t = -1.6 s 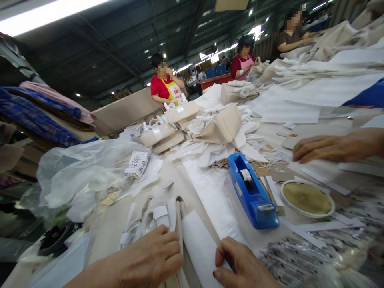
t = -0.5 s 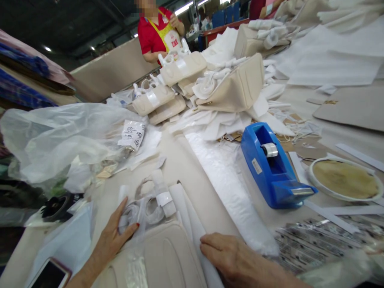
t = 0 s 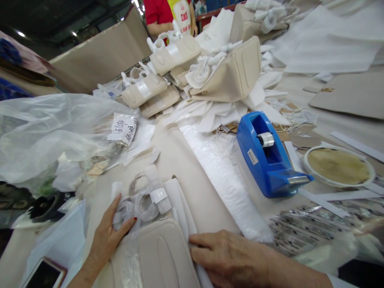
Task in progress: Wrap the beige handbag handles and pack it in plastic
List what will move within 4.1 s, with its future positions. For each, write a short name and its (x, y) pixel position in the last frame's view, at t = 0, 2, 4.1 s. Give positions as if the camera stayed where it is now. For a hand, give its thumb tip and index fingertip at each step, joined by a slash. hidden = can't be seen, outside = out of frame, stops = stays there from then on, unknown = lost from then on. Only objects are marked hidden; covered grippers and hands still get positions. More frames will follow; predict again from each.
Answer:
beige handbag with wrapped handles: (153, 254) hidden (126, 276)
white foam sheet: (190, 232) (191, 222) (167, 245)
right hand: (208, 268)/(200, 268) (204, 250)/(204, 249) (171, 264)/(174, 261)

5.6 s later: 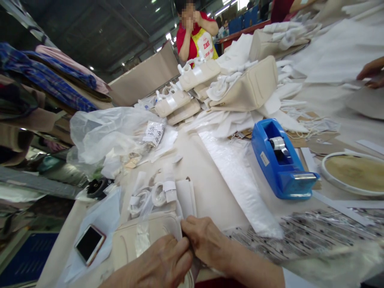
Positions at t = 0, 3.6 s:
left hand: (183, 265)/(185, 269) (160, 140)/(163, 139)

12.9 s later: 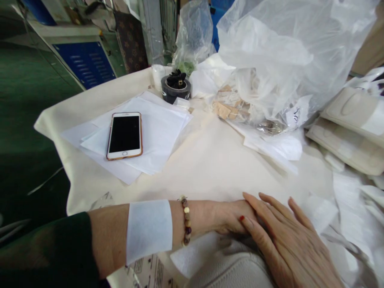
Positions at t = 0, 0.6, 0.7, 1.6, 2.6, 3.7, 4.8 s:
beige handbag with wrapped handles: (240, 270) (236, 269) (235, 269) (238, 268) (251, 270) outside outside
white foam sheet: (193, 256) (216, 239) (215, 240) (208, 247) (239, 233) hidden hidden
left hand: (270, 238)/(273, 241) (206, 253)/(226, 242) (212, 250)/(224, 244) (191, 266)/(198, 279) (228, 262)/(225, 266) (249, 264)/(228, 234) outside
right hand: (253, 225)/(243, 209) (256, 230)/(244, 217) (257, 232)/(245, 218) (255, 235)/(245, 216) (263, 233)/(247, 216) (245, 215)/(242, 219) unknown

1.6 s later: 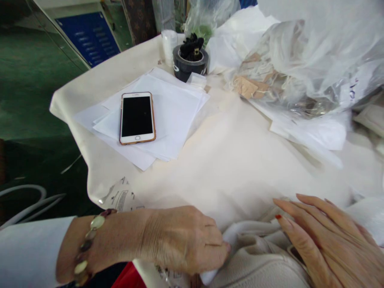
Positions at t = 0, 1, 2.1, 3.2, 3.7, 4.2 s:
beige handbag with wrapped handles: (264, 266) (282, 271) outside outside hidden hidden
white foam sheet: (229, 240) (263, 228) hidden hidden hidden hidden
left hand: (212, 258)/(219, 271) (251, 256)/(247, 259) (278, 263)/(249, 227) unknown
right hand: (287, 234)/(271, 211) (306, 238)/(275, 212) (277, 213)/(271, 216) unknown

